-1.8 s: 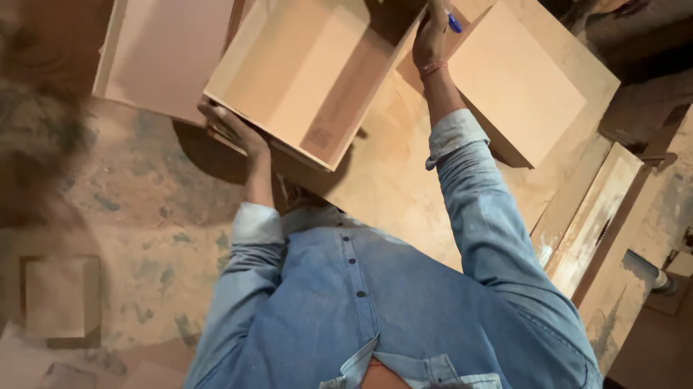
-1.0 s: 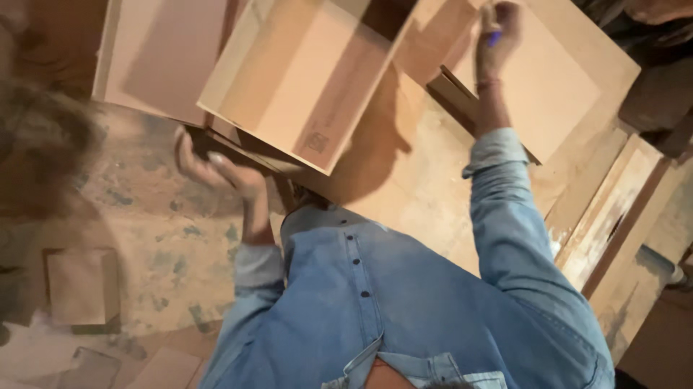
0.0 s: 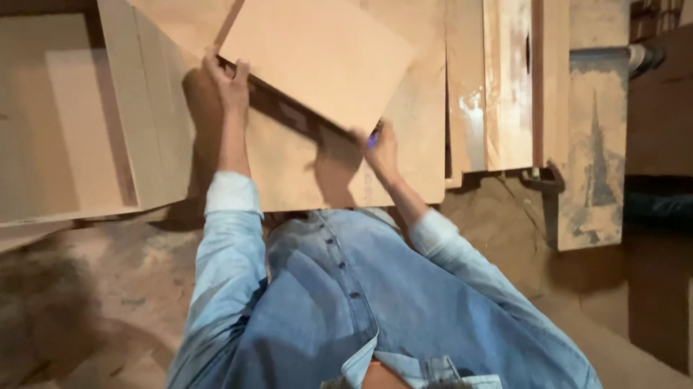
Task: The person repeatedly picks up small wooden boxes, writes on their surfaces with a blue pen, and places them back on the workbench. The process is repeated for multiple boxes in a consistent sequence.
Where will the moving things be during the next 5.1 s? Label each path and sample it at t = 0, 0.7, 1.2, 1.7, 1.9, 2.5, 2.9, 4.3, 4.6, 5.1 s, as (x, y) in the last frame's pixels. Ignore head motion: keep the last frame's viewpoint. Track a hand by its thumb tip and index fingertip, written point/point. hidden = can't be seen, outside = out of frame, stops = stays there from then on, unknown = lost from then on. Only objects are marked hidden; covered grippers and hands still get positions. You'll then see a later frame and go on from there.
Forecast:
shallow wooden box lid: (316, 59) (280, 113) (332, 130) (348, 139) (347, 139) (343, 140) (342, 156) (342, 156) (341, 145) (169, 175)
small open wooden box: (298, 112) (325, 140) (288, 87) stops
blue pen: (375, 137) (406, 182) (456, 166) (369, 104) (369, 104) (370, 106) (373, 108) (434, 146) (419, 125) (389, 120)
left hand: (247, 68)/(215, 53) (270, 162)/(252, 142) (337, 210)/(346, 182) (340, 213)/(344, 187) (340, 212)/(343, 188) (338, 220)/(337, 198) (320, 243)/(326, 239) (249, 210)/(233, 209) (294, 171)/(266, 161) (146, 252)/(77, 251)
right hand: (357, 129)/(372, 120) (394, 152)/(384, 148) (447, 122)/(444, 110) (335, 106)/(336, 104) (343, 104)/(344, 104) (345, 101)/(346, 100) (347, 102)/(349, 98) (425, 126)/(435, 117) (417, 112)/(418, 110) (363, 88)/(363, 68)

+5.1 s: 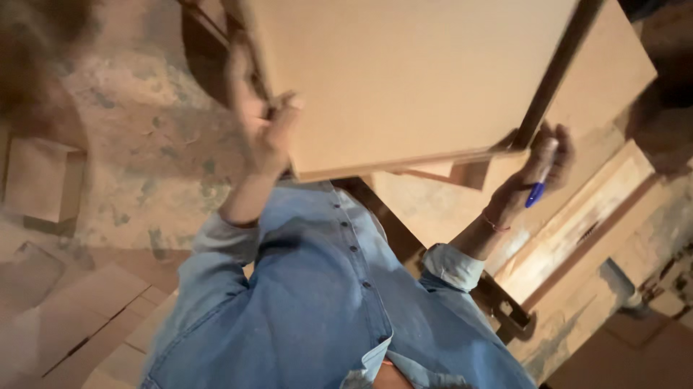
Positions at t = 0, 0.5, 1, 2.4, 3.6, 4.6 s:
shallow wooden box lid: (412, 76) outside outside hidden hidden hidden
small open wooden box: (449, 173) (449, 173) (449, 173) (445, 143) (452, 120) (455, 114)
blue pen: (540, 180) (448, 147) (427, 155) (454, 204) (467, 102) (484, 103)
left hand: (291, 109)/(243, 55) outside outside (376, 141)/(376, 116) (379, 96)/(387, 85) (381, 95)/(391, 85)
right hand: (550, 143)/(558, 129) (443, 112)/(447, 106) (420, 130)/(428, 126) (454, 187)/(457, 191) (443, 93)/(442, 94) (463, 85)/(462, 86)

